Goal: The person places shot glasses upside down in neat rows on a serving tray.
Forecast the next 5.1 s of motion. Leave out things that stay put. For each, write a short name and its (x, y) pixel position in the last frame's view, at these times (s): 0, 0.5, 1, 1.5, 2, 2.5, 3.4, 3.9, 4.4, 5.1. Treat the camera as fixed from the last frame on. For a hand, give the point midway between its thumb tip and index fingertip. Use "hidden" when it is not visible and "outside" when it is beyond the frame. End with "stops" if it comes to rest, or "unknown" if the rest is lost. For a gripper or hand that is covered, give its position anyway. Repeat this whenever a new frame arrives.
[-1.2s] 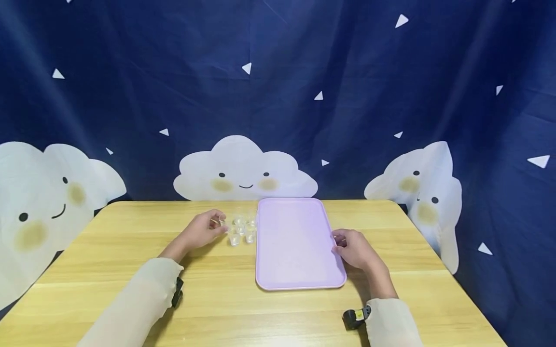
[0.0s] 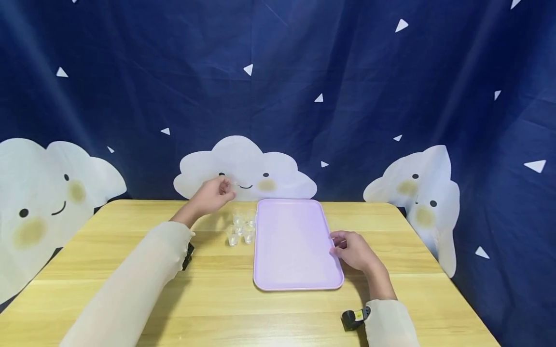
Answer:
clear shot glass: (232, 188) (264, 182) (285, 192) (302, 203) (312, 214) (315, 220) stops
left hand: (231, 190) (265, 182) (290, 191) (305, 203) (314, 216) (317, 221) (297, 202) (262, 213) (237, 222) (230, 234)

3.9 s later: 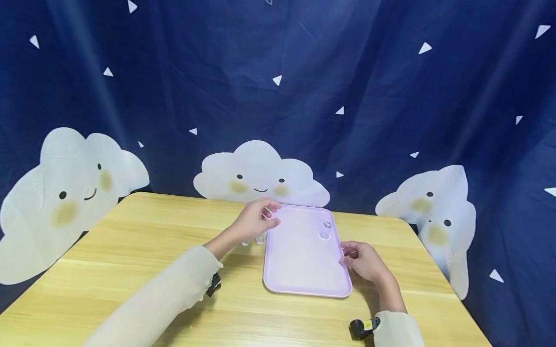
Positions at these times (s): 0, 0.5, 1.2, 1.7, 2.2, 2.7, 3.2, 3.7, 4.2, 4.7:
clear shot glass: (245, 241) (245, 241) (245, 241) (245, 235) (245, 234) (241, 228) (247, 208) (263, 199) (281, 199) (296, 205)
left hand: (278, 215) (252, 222) (244, 234) (245, 238) (246, 238) (240, 229) (248, 210) (263, 203) (286, 204) (298, 208)

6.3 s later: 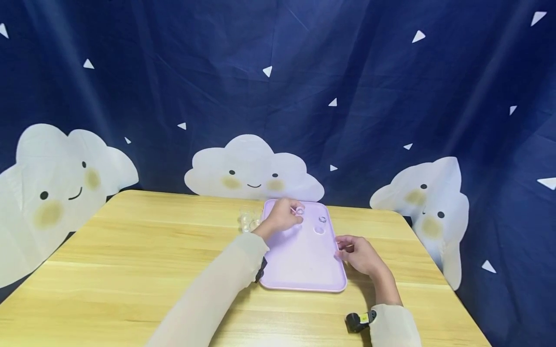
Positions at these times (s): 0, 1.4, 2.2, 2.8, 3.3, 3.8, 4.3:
left hand: (302, 216) (302, 223) (300, 213) (283, 204) (264, 202) (250, 208) (238, 214)

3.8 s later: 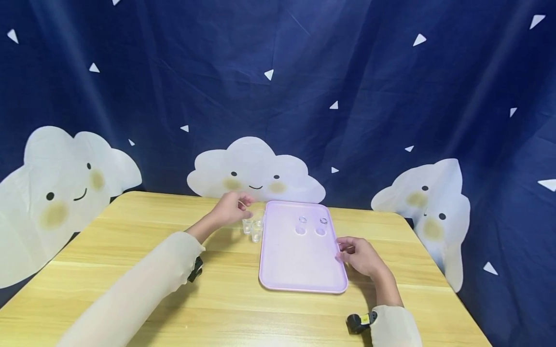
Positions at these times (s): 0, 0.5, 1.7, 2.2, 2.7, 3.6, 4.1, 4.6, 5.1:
clear shot glass: (247, 227) (247, 227) (247, 227) (247, 227) (248, 228) (247, 224) (245, 213) (250, 203) (259, 195)
left hand: (251, 209) (239, 215) (244, 229) (245, 231) (249, 231) (245, 226) (244, 216) (249, 205) (259, 198)

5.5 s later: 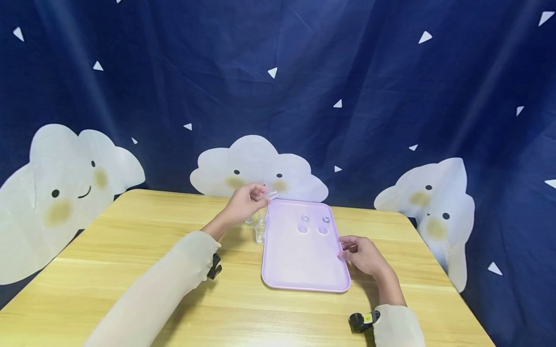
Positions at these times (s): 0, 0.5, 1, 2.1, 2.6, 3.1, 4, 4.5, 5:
clear shot glass: (268, 196) (270, 200) (278, 205) (284, 212) (285, 218) stops
left hand: (267, 198) (274, 200) (284, 205) (285, 212) (286, 217) (285, 219) (282, 213) (274, 216) (264, 225)

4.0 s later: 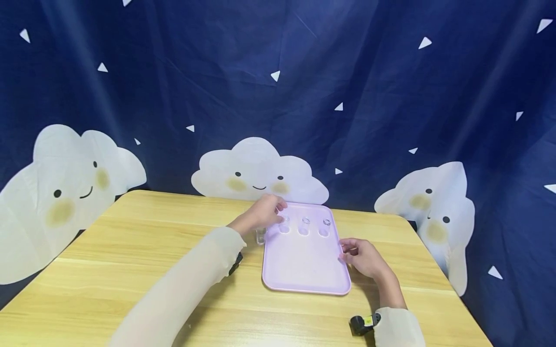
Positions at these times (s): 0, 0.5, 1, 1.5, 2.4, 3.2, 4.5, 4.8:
clear shot glass: (260, 237) (260, 237) (260, 237) (260, 237) (260, 237) (260, 236) (284, 227) (294, 224)
left hand: (283, 215) (275, 218) (265, 226) (262, 233) (262, 238) (262, 240) (288, 230) (296, 228)

